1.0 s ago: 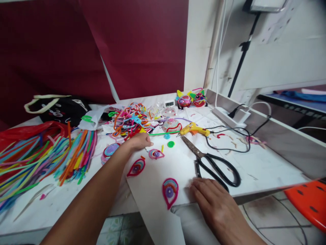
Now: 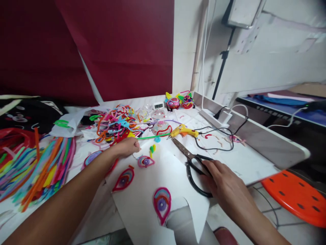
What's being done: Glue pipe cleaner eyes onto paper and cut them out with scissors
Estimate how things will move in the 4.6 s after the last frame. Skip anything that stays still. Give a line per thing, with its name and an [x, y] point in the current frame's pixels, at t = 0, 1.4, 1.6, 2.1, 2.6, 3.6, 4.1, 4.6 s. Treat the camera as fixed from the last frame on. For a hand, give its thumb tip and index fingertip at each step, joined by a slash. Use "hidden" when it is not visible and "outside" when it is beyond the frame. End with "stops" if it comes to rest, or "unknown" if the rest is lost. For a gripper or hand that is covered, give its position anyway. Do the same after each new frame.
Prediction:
black-handled scissors: [195, 162] [193, 178] [193, 178] [193, 178] [193, 178] [193, 159] [196, 158] [196, 158]
striped pipe cleaner dome: [93, 160] [93, 160] [93, 160] [92, 169] [94, 166] [91, 166] stops
small green pipe cleaner coil: [152, 148] [147, 149] [147, 150] [147, 150] [123, 148] hidden hidden hidden
left hand: [140, 151]/[137, 150] [134, 145]/[134, 146] [134, 145]/[135, 147] [115, 154]/[119, 147] [105, 171]/[112, 156] [132, 143]/[133, 139] [134, 158]/[132, 153] [132, 156]/[126, 157]
right hand: [203, 174]/[201, 165] [157, 150]/[153, 147] [152, 153]/[152, 149] [152, 153]/[154, 150] [132, 145]/[130, 142] [193, 180]/[186, 175] [196, 187]/[188, 174] [191, 181]/[188, 183]

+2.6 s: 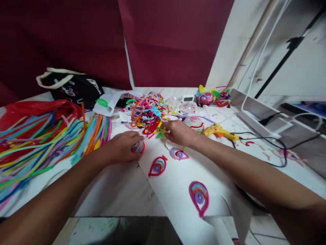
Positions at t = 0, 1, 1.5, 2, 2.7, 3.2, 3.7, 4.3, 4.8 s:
black-handled scissors: [246, 197] [243, 166] [238, 164] [238, 164] [238, 164] [238, 164] [246, 171] [259, 165] [305, 208]
white paper sheet with pipe cleaner eyes: [188, 185] [188, 185] [187, 179] [186, 179] [181, 165] [195, 162] [195, 166] [197, 162] [201, 161]
left hand: [138, 153]/[144, 141] [164, 132]/[164, 128] [163, 147]/[161, 141] [163, 144]/[158, 145] [156, 136]/[151, 138] [159, 155]/[158, 145] [196, 190]/[198, 189] [195, 188]/[200, 189] [200, 187]/[202, 184]
right hand: [166, 134]/[163, 130] [241, 189]/[228, 180] [235, 195]/[224, 178] [229, 187]/[226, 188] [224, 147]/[222, 152] [242, 159]/[239, 158] [261, 187]/[249, 171] [277, 182]/[265, 160] [320, 235]/[289, 193]

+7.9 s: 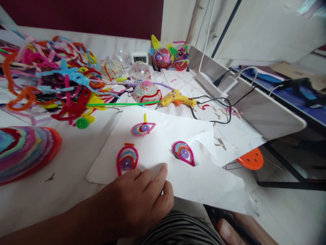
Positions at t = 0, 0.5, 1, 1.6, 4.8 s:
black-handled scissors: hidden hidden [201, 210] [185, 209] hidden
white paper sheet with pipe cleaner eyes: [158, 151] [157, 150] [158, 150] [155, 148] [139, 157]
left hand: [160, 197]/[167, 188] [163, 194]/[167, 186] [165, 191]/[167, 185] [163, 185]/[166, 178] [143, 187]/[147, 179]

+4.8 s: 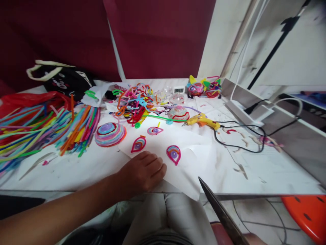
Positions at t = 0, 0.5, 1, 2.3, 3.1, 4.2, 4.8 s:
black-handled scissors: hidden hidden [206, 171] [175, 155] [180, 154] [186, 156] [183, 157]
white paper sheet with pipe cleaner eyes: [163, 151] [164, 150] [160, 153] [153, 159] [152, 161] [156, 160] [155, 157]
left hand: [161, 171]/[165, 168] [169, 175]/[174, 171] [159, 172]/[166, 167] [168, 185]/[169, 169] [176, 225]/[180, 207] [168, 212]/[174, 206] [157, 190]/[155, 166]

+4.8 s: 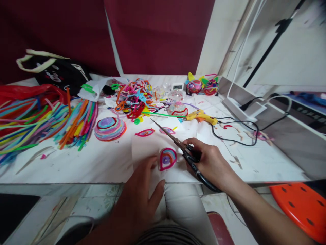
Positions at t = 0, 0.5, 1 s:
white paper sheet with pipe cleaner eyes: [157, 148] [161, 146] [166, 146]
left hand: [160, 179]/[158, 157] [170, 154]/[161, 143] [171, 148]/[160, 139]

